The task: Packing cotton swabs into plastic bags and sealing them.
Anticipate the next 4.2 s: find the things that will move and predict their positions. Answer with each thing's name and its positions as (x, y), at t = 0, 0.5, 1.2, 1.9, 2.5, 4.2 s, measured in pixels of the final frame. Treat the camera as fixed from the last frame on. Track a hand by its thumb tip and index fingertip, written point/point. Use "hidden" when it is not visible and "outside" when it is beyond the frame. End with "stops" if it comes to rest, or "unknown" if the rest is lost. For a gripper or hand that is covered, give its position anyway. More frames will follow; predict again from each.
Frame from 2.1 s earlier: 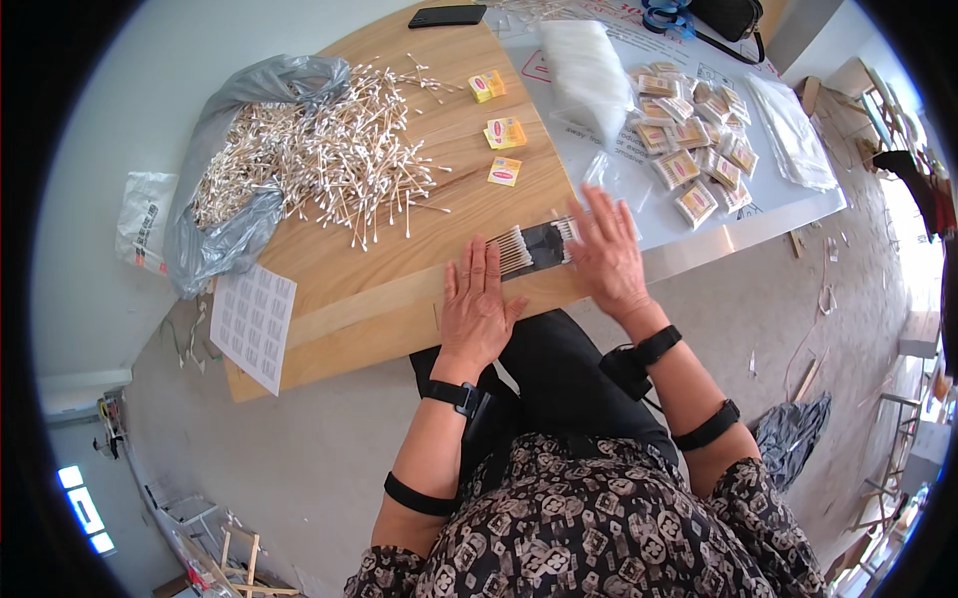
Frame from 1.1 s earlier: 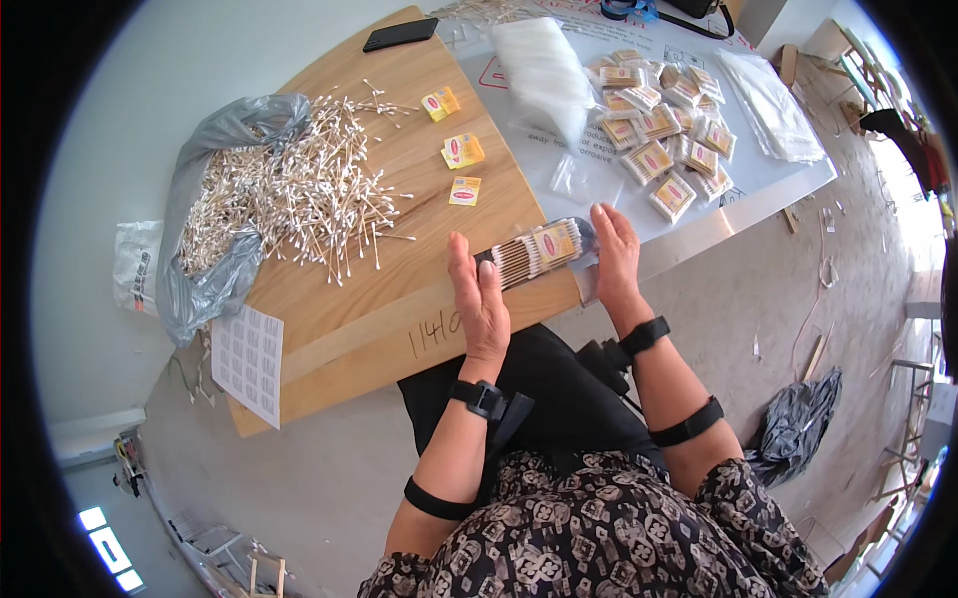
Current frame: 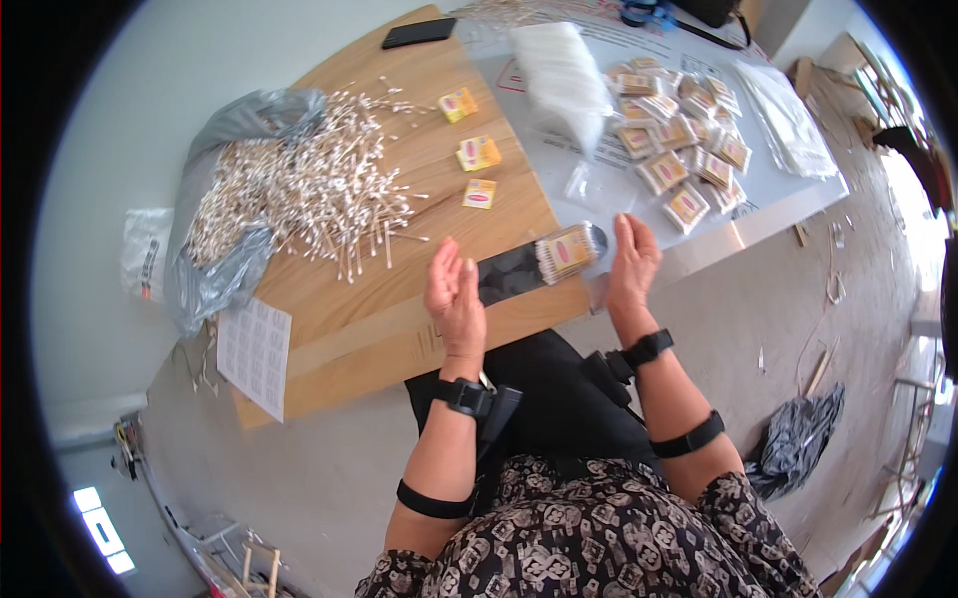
bunch of cotton swabs: hidden hidden (419, 267) (436, 296) (442, 284) (455, 306)
left hand: (462, 263)/(448, 243) (411, 305)/(398, 287) (421, 297)/(400, 267) (412, 304)/(411, 275) (463, 297)/(415, 261) (444, 310)/(441, 280)
right hand: (617, 217)/(614, 219) (433, 251)/(436, 229) (445, 264)/(449, 261) (458, 288)/(461, 288) (479, 275)/(472, 264) (468, 327)/(476, 318)

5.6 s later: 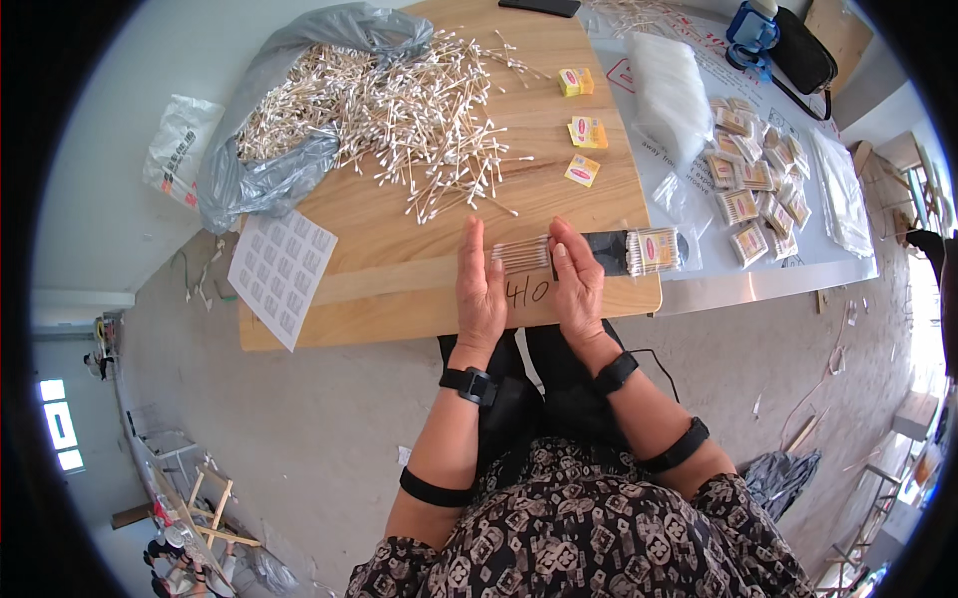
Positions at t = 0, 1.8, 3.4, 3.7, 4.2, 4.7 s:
left hand: (501, 257)/(477, 218) (539, 290)/(504, 237) (543, 280)/(506, 231) (510, 259)/(481, 218) (546, 278)/(507, 223) (541, 284)/(504, 224)
right hand: (554, 246)/(552, 225) (513, 214)/(515, 216) (547, 242)/(545, 229) (542, 238)/(540, 234) (563, 256)/(561, 249) (552, 268)/(554, 264)

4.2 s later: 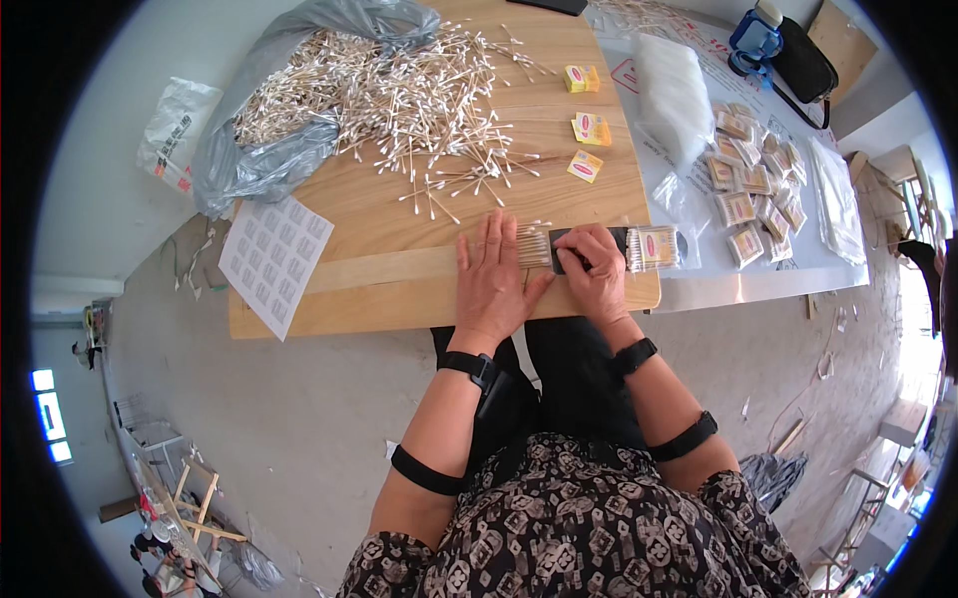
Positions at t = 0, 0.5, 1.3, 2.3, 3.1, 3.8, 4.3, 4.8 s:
bunch of cotton swabs: (530, 248) (527, 250) (528, 250) (527, 251) (530, 252) (547, 252) (558, 251) (561, 247)
left hand: (545, 272)/(508, 216) (540, 278)/(505, 217) (539, 277)/(506, 221) (539, 278)/(508, 223) (532, 273)/(511, 230) (522, 231)/(499, 203) (548, 249)/(522, 206) (568, 290)/(544, 234)
right hand: (564, 250)/(562, 243) (552, 262)/(555, 258) (550, 260)/(551, 246) (546, 260)/(551, 243) (577, 237)/(577, 212) (579, 213)/(577, 192) (591, 226)/(583, 206) (575, 228)/(572, 203)

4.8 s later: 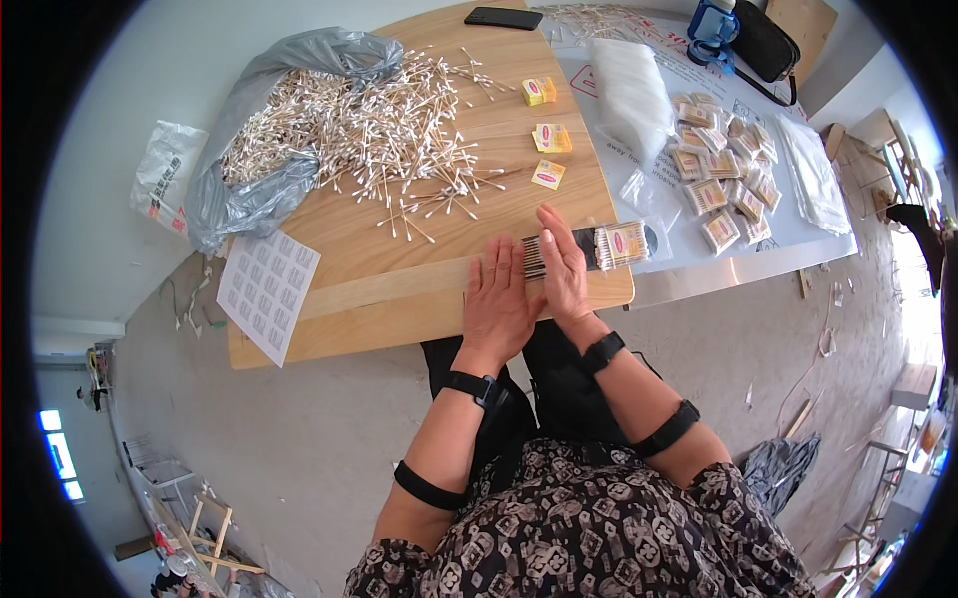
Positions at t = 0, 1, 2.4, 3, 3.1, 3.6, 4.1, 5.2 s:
bunch of cotton swabs: (531, 256) (530, 256) (528, 259) (526, 260) (527, 259) (555, 254) (584, 250) (612, 248)
left hand: (544, 296)/(515, 245) (546, 293)/(514, 243) (540, 295)/(515, 244) (541, 296)/(512, 245) (541, 298)/(512, 247) (567, 296)/(542, 243) (592, 281)/(570, 228) (531, 236)/(508, 208)
right hand: (542, 236)/(538, 213) (553, 255)/(544, 231) (544, 275)/(534, 237) (537, 304)/(536, 247) (537, 304)/(537, 246) (606, 258)/(612, 218) (612, 250)/(624, 215) (657, 221)/(651, 222)

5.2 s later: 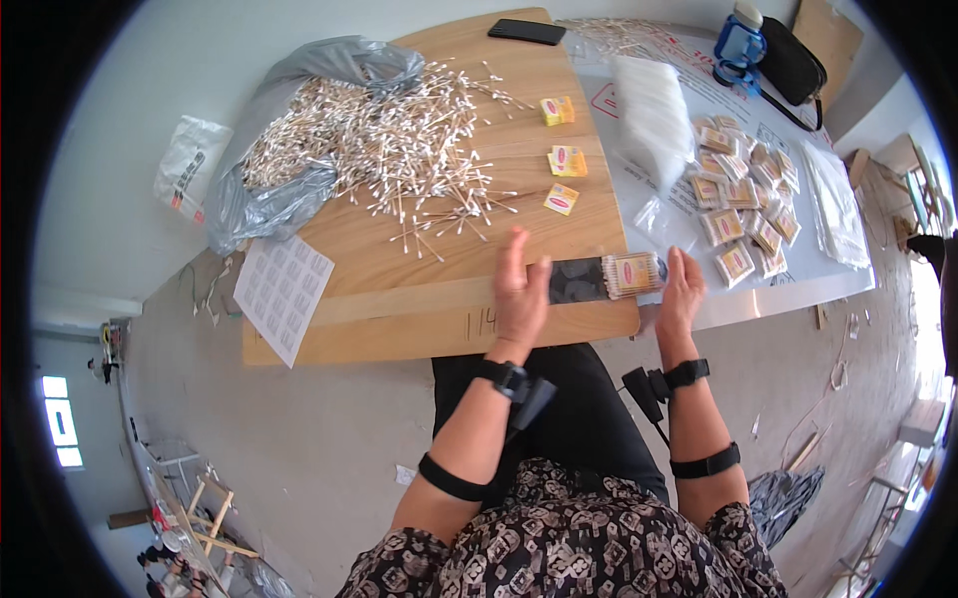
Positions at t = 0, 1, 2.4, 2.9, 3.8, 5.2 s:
left hand: (543, 260)/(523, 230) (414, 254)/(406, 255) (488, 291)/(484, 274) (465, 253)/(461, 237) (488, 276)/(482, 268) (503, 280)/(493, 247)
right hand: (673, 250)/(667, 250) (458, 257)/(459, 253) (525, 258)/(530, 257) (525, 261)/(530, 262) (498, 224)/(509, 223) (538, 211)/(541, 217)

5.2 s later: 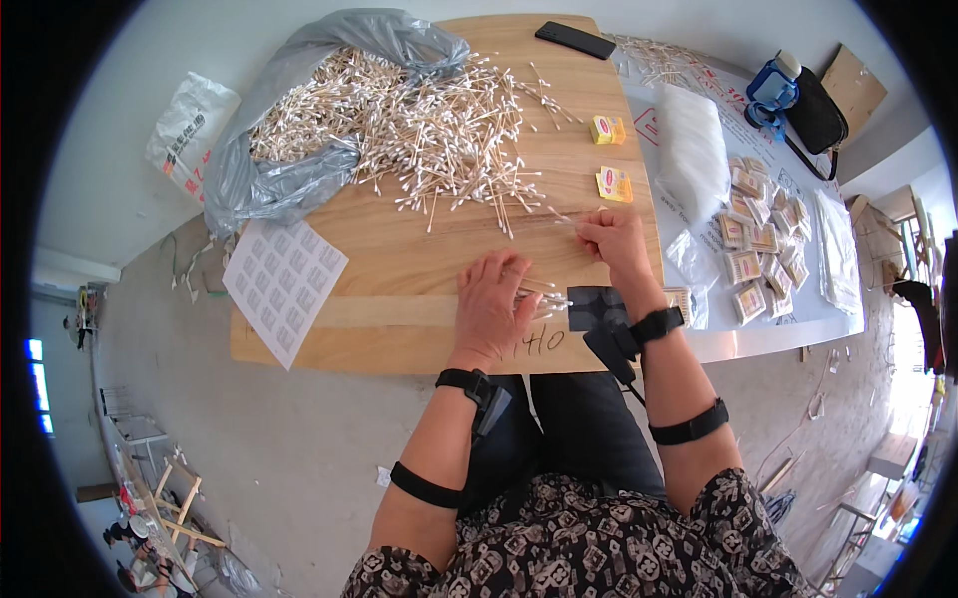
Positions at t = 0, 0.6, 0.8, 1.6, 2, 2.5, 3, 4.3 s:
bunch of cotton swabs: (539, 300) (542, 293) (542, 308) (543, 303) (560, 304) (565, 299) (573, 294) (581, 300)
left hand: (533, 297)/(527, 262) (541, 312)/(526, 262) (553, 334)/(532, 280) (516, 283)/(491, 249) (533, 276)/(520, 247) (575, 323)/(549, 271) (548, 277)/(532, 245) (581, 347)/(571, 290)
right hand: (574, 230)/(578, 236) (566, 269)/(568, 265) (586, 290)/(587, 287) (593, 292)/(585, 269) (596, 277)/(586, 254) (610, 279)/(598, 259) (603, 271)/(596, 249) (623, 328)/(637, 279)

